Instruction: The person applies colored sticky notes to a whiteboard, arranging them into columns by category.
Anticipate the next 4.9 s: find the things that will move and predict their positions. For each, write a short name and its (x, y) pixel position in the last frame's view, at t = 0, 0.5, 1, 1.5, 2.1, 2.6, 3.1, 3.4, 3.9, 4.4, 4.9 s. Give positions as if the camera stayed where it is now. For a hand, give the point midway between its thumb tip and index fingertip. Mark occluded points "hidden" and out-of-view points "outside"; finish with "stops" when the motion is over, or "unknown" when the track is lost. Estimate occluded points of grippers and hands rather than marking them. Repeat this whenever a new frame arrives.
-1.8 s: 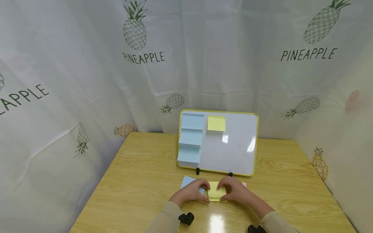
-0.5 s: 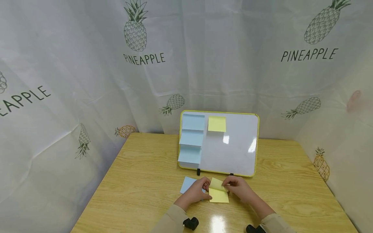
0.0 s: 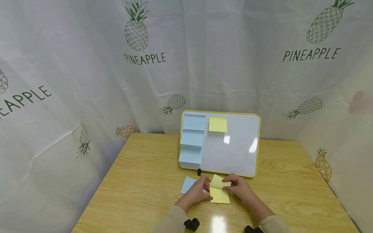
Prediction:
yellow sticky note: (219, 182) (221, 179) (223, 176) (225, 173) (226, 163) (219, 148) (217, 144) stops
left hand: (214, 194) (216, 197) (216, 196) (216, 196) (216, 188) (212, 155) (209, 140) stops
right hand: (224, 188) (226, 182) (229, 178) (232, 176) (238, 167) (233, 155) (229, 149) stops

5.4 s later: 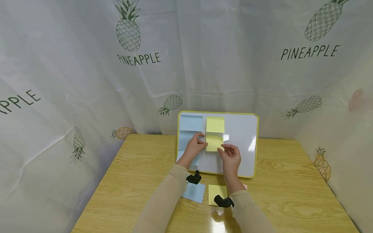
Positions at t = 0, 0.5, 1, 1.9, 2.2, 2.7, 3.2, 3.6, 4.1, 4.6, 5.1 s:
left hand: (208, 140) (209, 140) (209, 140) (216, 142) (219, 143) (224, 143) (226, 160) (220, 178) (215, 200) (215, 207) (213, 206)
right hand: (224, 149) (222, 150) (222, 155) (228, 175) (230, 179) (230, 186) (230, 189) (228, 197) (221, 207) stops

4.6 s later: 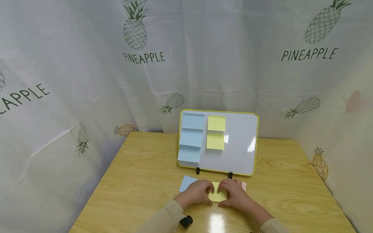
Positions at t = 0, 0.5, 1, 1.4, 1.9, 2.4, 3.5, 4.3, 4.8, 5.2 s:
yellow sticky note: (217, 192) (217, 192) (217, 191) (216, 189) (218, 185) (219, 180) (225, 170) (224, 165) (216, 157) (216, 157)
left hand: (215, 203) (213, 201) (213, 201) (213, 196) (213, 194) (214, 196) (215, 194) (212, 184) (205, 158) (205, 155)
right hand: (219, 203) (220, 202) (220, 201) (224, 197) (226, 189) (225, 184) (230, 173) (235, 169) (225, 165) (222, 164)

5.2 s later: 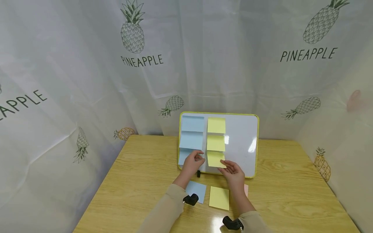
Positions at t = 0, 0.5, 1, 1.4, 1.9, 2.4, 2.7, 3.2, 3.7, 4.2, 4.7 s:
left hand: (206, 158) (208, 158) (209, 158) (209, 157) (212, 157) (215, 158) (219, 159) (224, 160) (234, 168) (241, 189) (239, 203)
right hand: (223, 167) (222, 167) (221, 167) (220, 168) (224, 173) (238, 187) (243, 192) (247, 197) (250, 199) (251, 199) (247, 198)

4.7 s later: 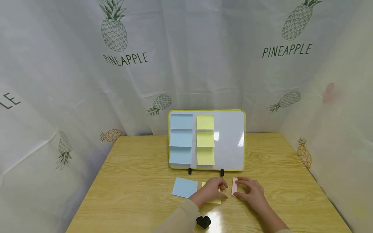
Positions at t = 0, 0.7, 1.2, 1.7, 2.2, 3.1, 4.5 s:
narrow pink sticky note: (234, 186) (231, 193) (232, 191) (233, 188) (234, 183) (235, 181) (235, 176)
narrow pink sticky note pad: (234, 187) (231, 194) stops
right hand: (237, 191) (233, 196) (234, 193) (236, 189) (237, 184) (238, 178) (239, 171)

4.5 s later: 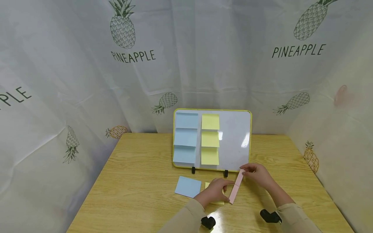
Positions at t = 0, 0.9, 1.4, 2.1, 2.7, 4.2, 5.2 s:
narrow pink sticky note: (240, 177) (240, 175) (242, 166) (236, 148) (233, 130) (226, 123) (226, 122)
left hand: (236, 195) (236, 195) (236, 196) (233, 162) (224, 129) (225, 120) (227, 119)
right hand: (244, 173) (245, 171) (247, 164) (244, 148) (236, 136) (228, 127) (230, 133)

